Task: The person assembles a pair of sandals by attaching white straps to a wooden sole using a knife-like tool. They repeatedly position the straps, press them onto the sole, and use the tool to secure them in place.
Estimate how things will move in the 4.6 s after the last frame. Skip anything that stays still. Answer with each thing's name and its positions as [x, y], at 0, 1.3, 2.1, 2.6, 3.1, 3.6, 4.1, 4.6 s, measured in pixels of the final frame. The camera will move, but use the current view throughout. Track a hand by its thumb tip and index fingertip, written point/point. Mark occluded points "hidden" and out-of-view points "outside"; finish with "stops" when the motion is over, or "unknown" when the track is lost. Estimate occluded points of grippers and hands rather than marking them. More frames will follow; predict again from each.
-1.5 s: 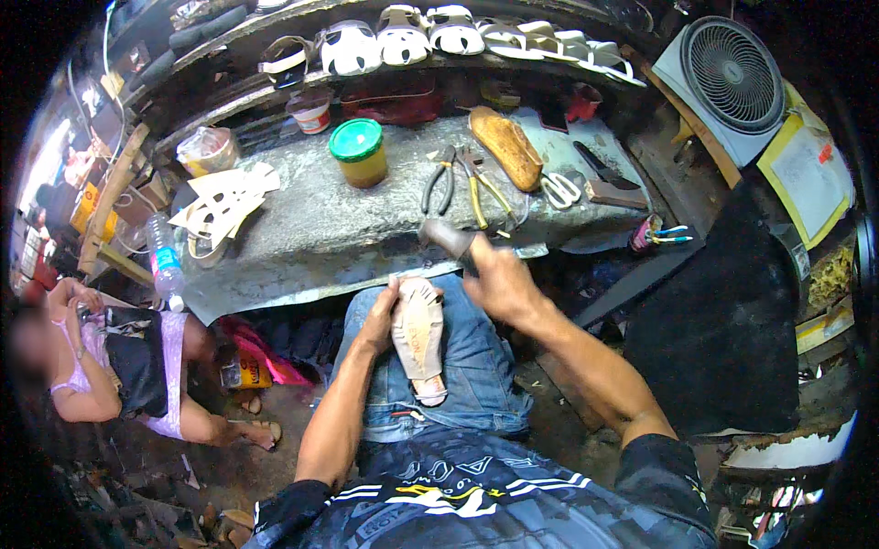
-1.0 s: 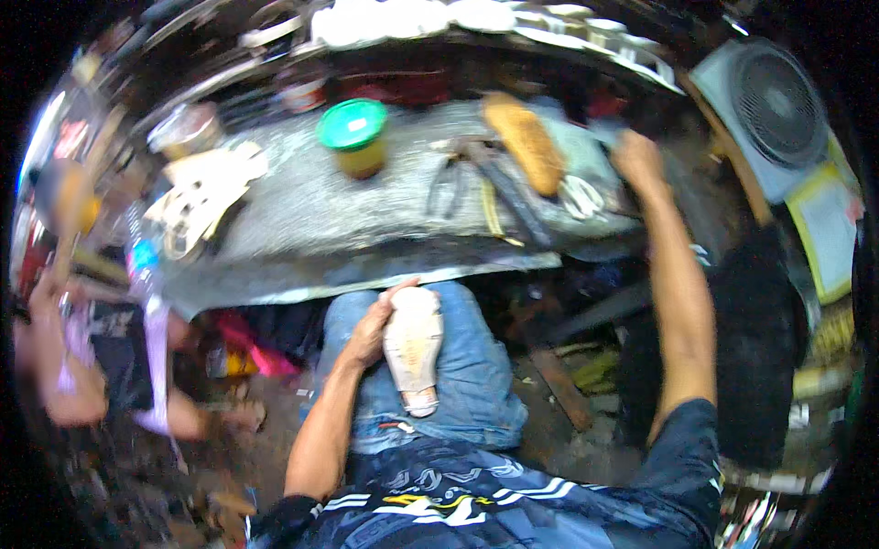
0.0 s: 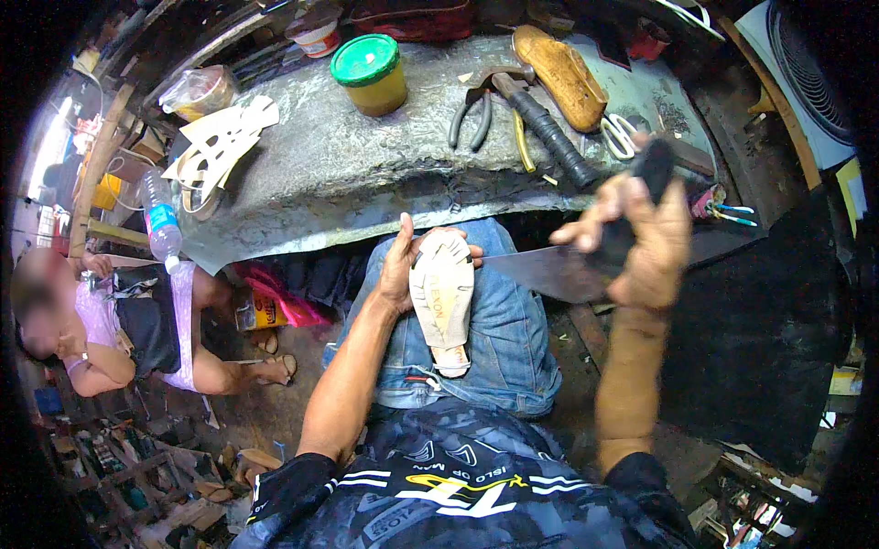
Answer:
black-handled knife: [604, 254] [527, 260] [510, 248] [488, 241] [508, 259] [535, 321] [671, 88] [656, 118]
white cut-out sandal: [442, 298] [441, 308] [445, 306] [443, 308] [443, 302] [447, 294] [440, 275] [361, 294]
wooden shoe last: [450, 361] [451, 367] [453, 366] [451, 365] [452, 361] [452, 356] [418, 343] [378, 326]
white elastic band: [452, 368] [452, 375] [453, 374] [452, 372] [453, 369] [453, 366] [430, 366] [403, 366]
left hand: [402, 214]/[465, 236] [421, 229]/[465, 248] [428, 230]/[463, 250] [418, 224]/[464, 246] [380, 222]/[456, 232] [382, 219]/[446, 229] [462, 283]/[417, 233] [303, 294]/[374, 266]
right hand: [638, 176]/[633, 134] [535, 215]/[538, 233] [519, 185]/[527, 194] [499, 187]/[507, 190] [535, 207]/[538, 211] [524, 278]/[533, 282] [667, 93]/[674, 65] [502, 260]/[494, 231]

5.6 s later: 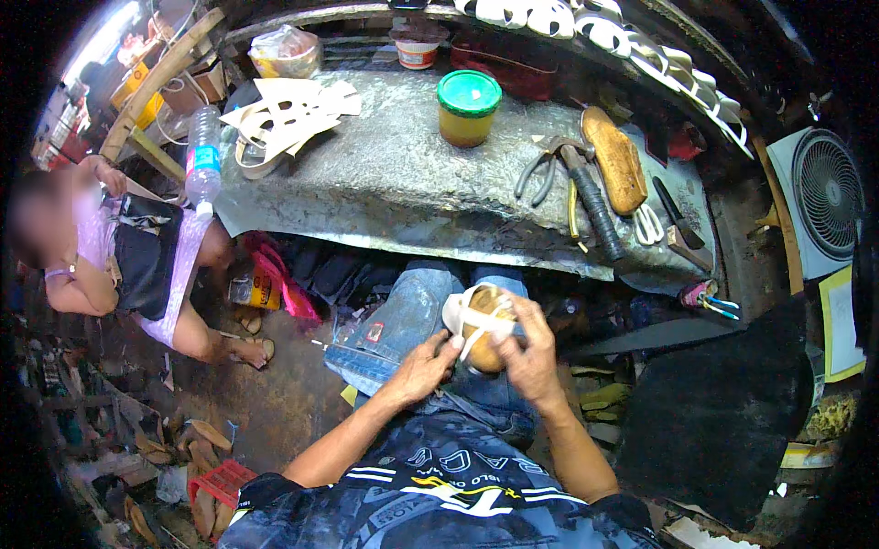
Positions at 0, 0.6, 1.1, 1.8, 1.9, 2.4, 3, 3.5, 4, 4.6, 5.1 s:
white cut-out sandal: [474, 321] [486, 319] [466, 364] [430, 305] [395, 299] [362, 295] [349, 230] [358, 202] [430, 229] [492, 40] [358, 3]
wooden shoe last: [485, 336] [491, 342] [463, 386] [447, 325] [407, 314] [374, 334] [406, 284] [586, 213] [577, 128] stops
white elastic band: hidden hidden hidden [461, 359] [421, 344] [452, 373] [505, 172] stops
left hand: [461, 339]/[452, 339] [508, 321]/[498, 300] [490, 303]/[476, 321] [442, 351]/[444, 326] [395, 320]/[412, 306] [328, 316]/[383, 303] [370, 268]/[377, 232] [291, 227]/[382, 198] [324, 184]/[413, 210] outside outside
right hand: [488, 336]/[504, 294] [511, 325]/[506, 292] [493, 305]/[491, 311] [454, 368]/[466, 352] [421, 363]/[428, 338] [470, 383]/[472, 382] [401, 316]/[416, 274] [608, 264]/[619, 258] [515, 162]/[491, 138] [574, 66]/[559, 47] [360, 12]/[389, 8]

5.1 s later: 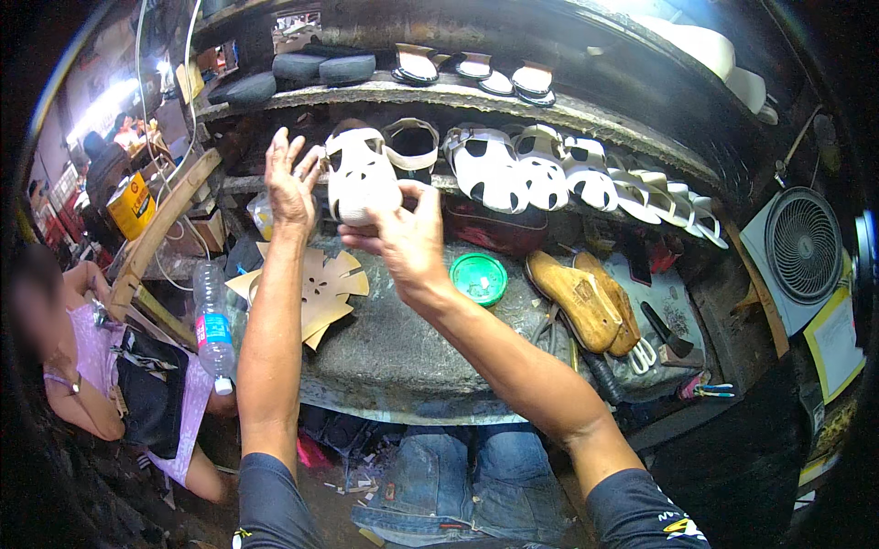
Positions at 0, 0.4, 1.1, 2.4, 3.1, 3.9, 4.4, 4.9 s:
white cut-out sandal: [361, 176] [346, 183] [402, 190] [374, 144] stops
left hand: [275, 142]/[286, 131] [317, 164]/[321, 118] [397, 284]/[385, 224] [346, 140]/[351, 149] unknown
right hand: [369, 200]/[395, 188] [386, 184]/[384, 173] [389, 220]/[442, 157] [385, 173]/[419, 143] [562, 318]/[569, 279] [719, 178]/[730, 163] [722, 157]/[728, 148] [580, 304]/[592, 269]

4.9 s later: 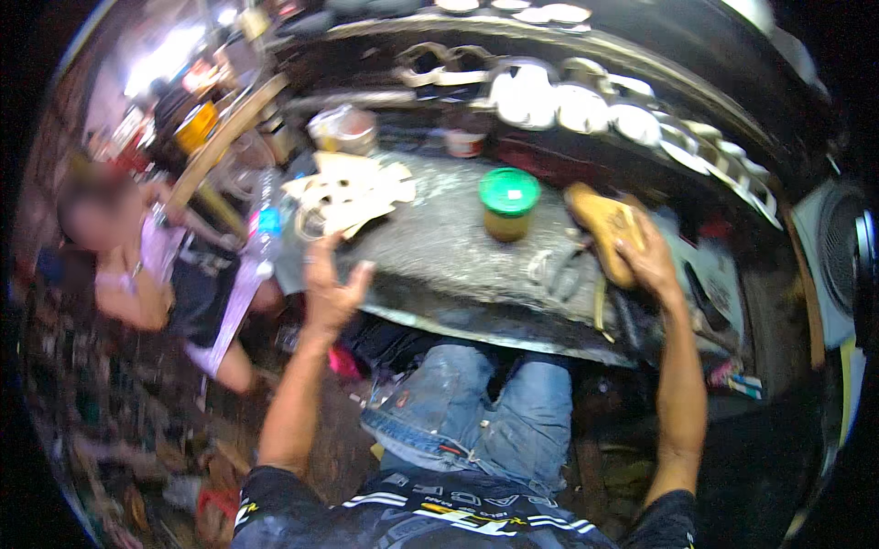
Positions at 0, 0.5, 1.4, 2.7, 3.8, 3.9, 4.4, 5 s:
wooden shoe last: [607, 233] [637, 235] [637, 374] [663, 325] [752, 312] [749, 298] [453, 308] [506, 387]
black insole: hidden hidden [671, 54] [701, 66] [589, 75] [558, 123] [403, 272] [503, 405]
left hand: [367, 270]/[348, 239] [617, 169]/[631, 114] [690, 44]/[677, 42] [704, 59]/[693, 53] [584, 84]/[597, 83] [543, 123]/[573, 127] [441, 331]/[473, 287] [448, 387]/[454, 359]
right hand: [616, 242]/[633, 210] [634, 240]/[632, 224] [651, 410]/[638, 372] [673, 375]/[649, 333] [718, 356]/[722, 312] [707, 342]/[724, 300] [496, 382]/[513, 317] [547, 429]/[551, 389]

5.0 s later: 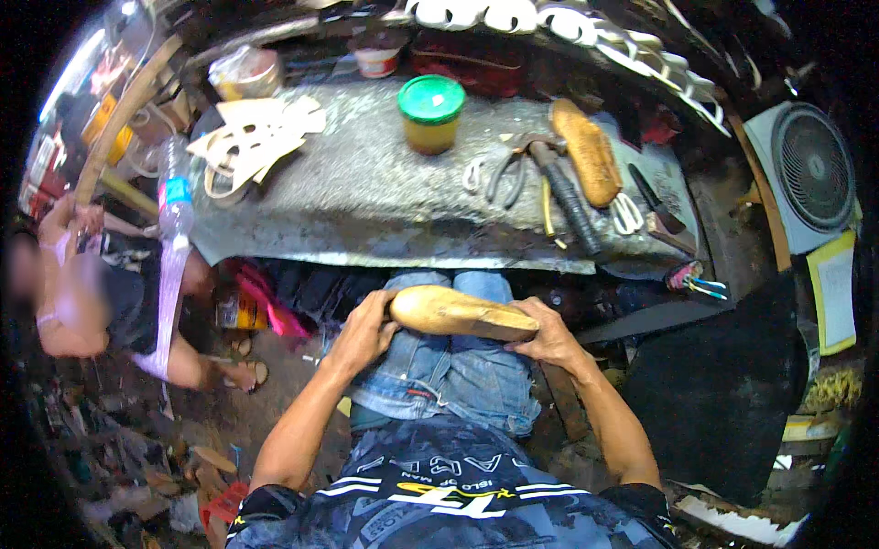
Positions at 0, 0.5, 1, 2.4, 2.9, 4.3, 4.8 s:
wooden shoe last: [460, 313] [477, 321] [454, 285] [398, 305] [399, 304] [390, 303] [470, 303]
white elastic band: [474, 174] [474, 174] [474, 174] [445, 226] [438, 217] [450, 224] [495, 282]
black insole: [460, 334] hidden hidden [441, 259] [445, 257] [438, 251] hidden
left hand: [398, 325]/[398, 292] [448, 343]/[456, 268] [464, 323]/[487, 248] [408, 302]/[428, 233] [409, 302]/[431, 224] [415, 290]/[423, 222] [469, 314]/[479, 258]
right hand: [512, 351]/[508, 308] [510, 347]/[501, 312] [515, 210]/[503, 191] [441, 226]/[437, 222] [436, 220]/[428, 222] [463, 215]/[462, 224] [494, 293]/[500, 299]

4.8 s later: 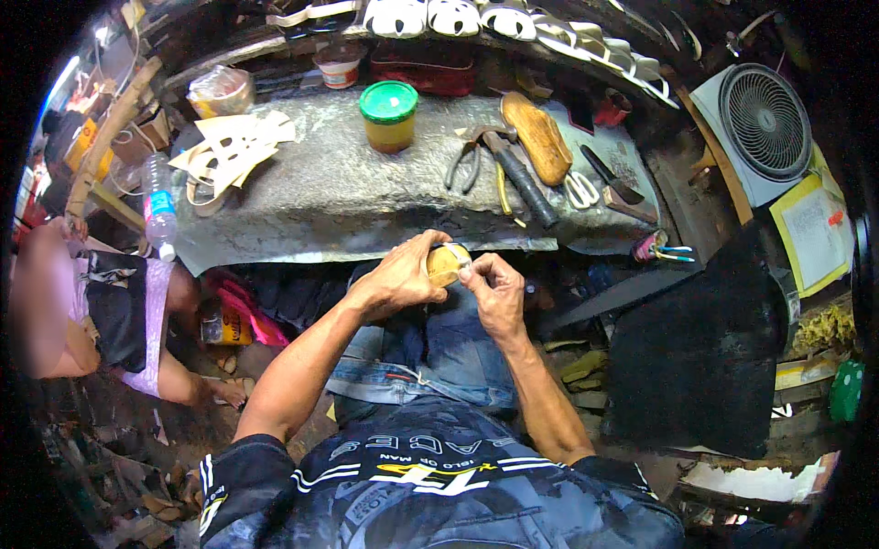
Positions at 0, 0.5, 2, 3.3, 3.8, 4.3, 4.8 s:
wooden shoe last: [433, 270] [431, 288] [406, 306] [378, 307] [433, 312] [419, 319] [388, 325]
white elastic band: [460, 261] [487, 293] hidden hidden hidden hidden [357, 346]
cream cut-out sandal upper with strap: [233, 148] [233, 148] [233, 148] [343, 131] [509, 318] [463, 104] [308, 124]
left hand: [440, 295]/[444, 243] [481, 312]/[491, 278] [402, 284]/[404, 267] [252, 162]/[239, 158] [454, 342]/[403, 287] [423, 346]/[412, 283] [275, 241]/[258, 221]
right hand: [461, 273]/[467, 278] [485, 301]/[493, 304] [422, 357]/[431, 303] [313, 15]/[320, 20] [509, 265]/[516, 265] [525, 73]/[513, 40] [333, 152]/[301, 121]

